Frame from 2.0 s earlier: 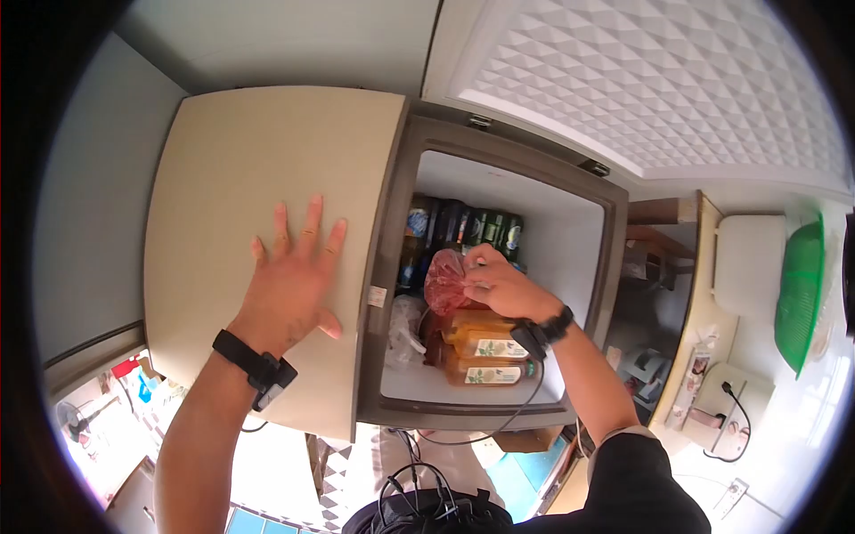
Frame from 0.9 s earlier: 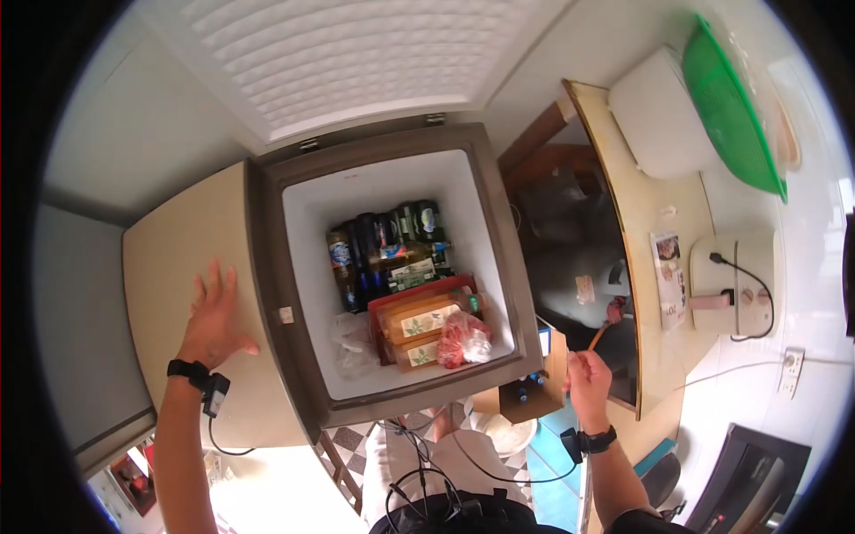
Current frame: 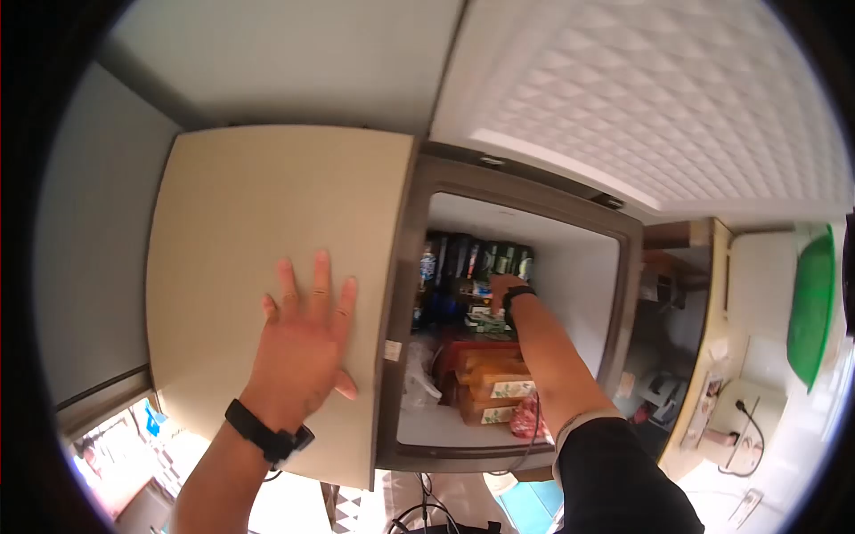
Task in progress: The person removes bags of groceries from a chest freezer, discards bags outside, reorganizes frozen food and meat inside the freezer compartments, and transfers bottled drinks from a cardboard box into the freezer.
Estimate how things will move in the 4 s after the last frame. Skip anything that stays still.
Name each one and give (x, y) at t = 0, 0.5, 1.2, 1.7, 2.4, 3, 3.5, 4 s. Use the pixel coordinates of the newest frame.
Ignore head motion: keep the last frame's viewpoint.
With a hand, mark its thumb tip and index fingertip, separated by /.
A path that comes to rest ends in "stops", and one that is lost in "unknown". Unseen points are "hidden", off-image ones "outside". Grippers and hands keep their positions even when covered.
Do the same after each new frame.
blue-label beer bottle: (478, 290) (471, 277) (450, 253) (449, 262) stops
green and white milk carton: (486, 324) (486, 324) (486, 324) (486, 324) (486, 324) (475, 317) (504, 304) (269, 369)
green and white milk carton: (485, 315) (485, 315) (485, 315) (485, 315) (491, 315) (475, 307) (526, 279) (332, 406)
left hand: (342, 391)/(344, 286) (348, 385)/(348, 287) (347, 390)/(343, 287) (345, 380)/(346, 286) (343, 385)/(343, 284) (345, 376)/(345, 284) (341, 390)/(340, 284) (244, 391)/(242, 358)
right hand: (497, 309)/(497, 294) (484, 302)/(491, 286) (422, 267)/(444, 279) (449, 288)/(473, 286) (477, 320)/(487, 307) (492, 332)/(489, 308) (521, 309)/(501, 291) (299, 458)/(298, 427)

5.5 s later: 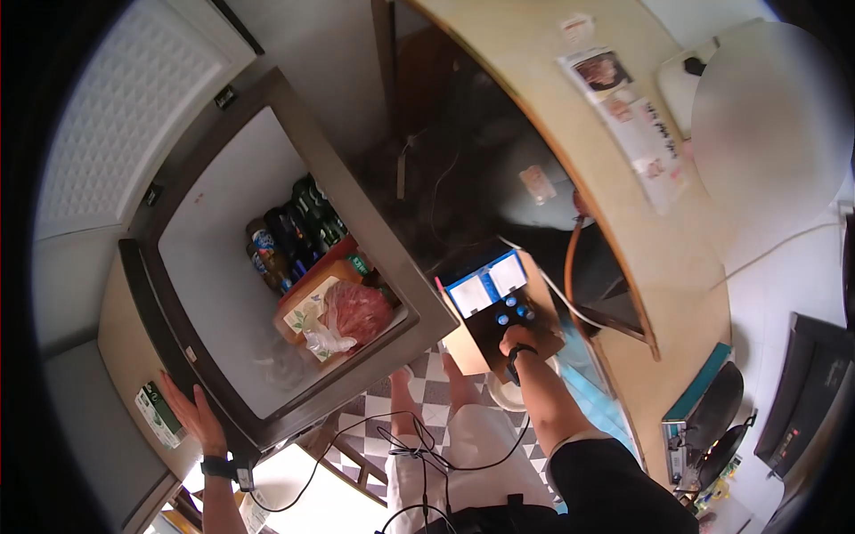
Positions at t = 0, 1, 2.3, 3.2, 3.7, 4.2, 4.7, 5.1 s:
blue-label beer bottle: hidden (508, 387) (284, 226) (299, 219) (293, 224) stops
left hand: (192, 387)/(163, 372) (196, 393)/(157, 378) (191, 402)/(157, 379) (193, 402)/(159, 377) (199, 401)/(154, 373) stops
right hand: (507, 337)/(512, 335) (544, 401)/(579, 404) (282, 242)/(288, 255) (310, 255)/(313, 254) (247, 308)/(251, 318) (490, 318)/(505, 314) (488, 324)/(494, 324) (503, 342)/(507, 341)

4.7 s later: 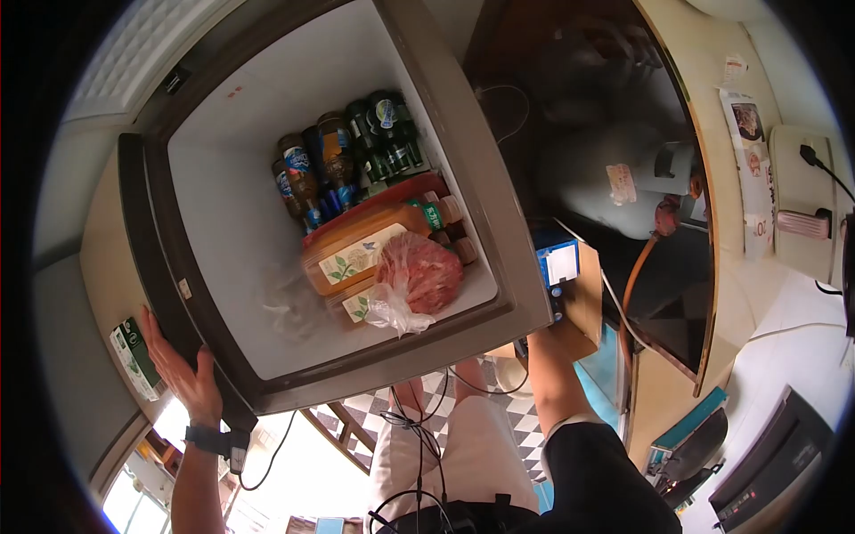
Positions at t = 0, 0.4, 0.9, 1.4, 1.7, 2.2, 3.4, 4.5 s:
blue-label beer bottle: hidden hidden (577, 446) (231, 224) (341, 141) (335, 131) (349, 131) (349, 131)
left hand: (200, 349)/(148, 311) (197, 354)/(145, 314) (190, 358)/(135, 323) (180, 367)/(128, 329) (176, 365)/(131, 325) (177, 362)/(136, 320) (185, 360)/(133, 315) unknown
right hand: (522, 307)/(526, 308) (529, 328)/(532, 328) (628, 464)/(641, 470) (300, 326)/(322, 337) (341, 172)/(347, 177) (335, 171)/(347, 178) (232, 121)/(242, 120) (536, 299)/(537, 304)

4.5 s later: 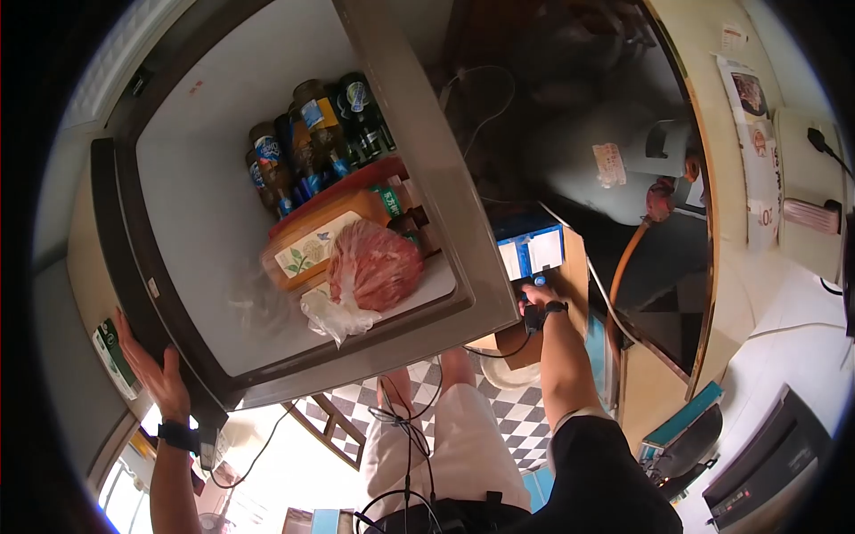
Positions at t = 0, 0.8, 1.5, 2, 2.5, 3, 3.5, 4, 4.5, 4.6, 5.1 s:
blue-label beer bottle: hidden (513, 449) (242, 173) (267, 140) (320, 130) (279, 138) stops
blue-label beer bottle: hidden hidden hidden hidden hidden hidden (539, 281) (539, 281) (542, 302) (543, 307) (546, 335)
right hand: (521, 287)/(521, 292) (568, 492)/(575, 505) (219, 196)/(229, 206) (248, 170)/(260, 182) (315, 187)/(321, 184) (213, 172)/(220, 172) (593, 338)/(588, 352) (528, 280)/(540, 278) (509, 287)/(520, 284) (512, 290)/(519, 292) (544, 347)/(549, 366)

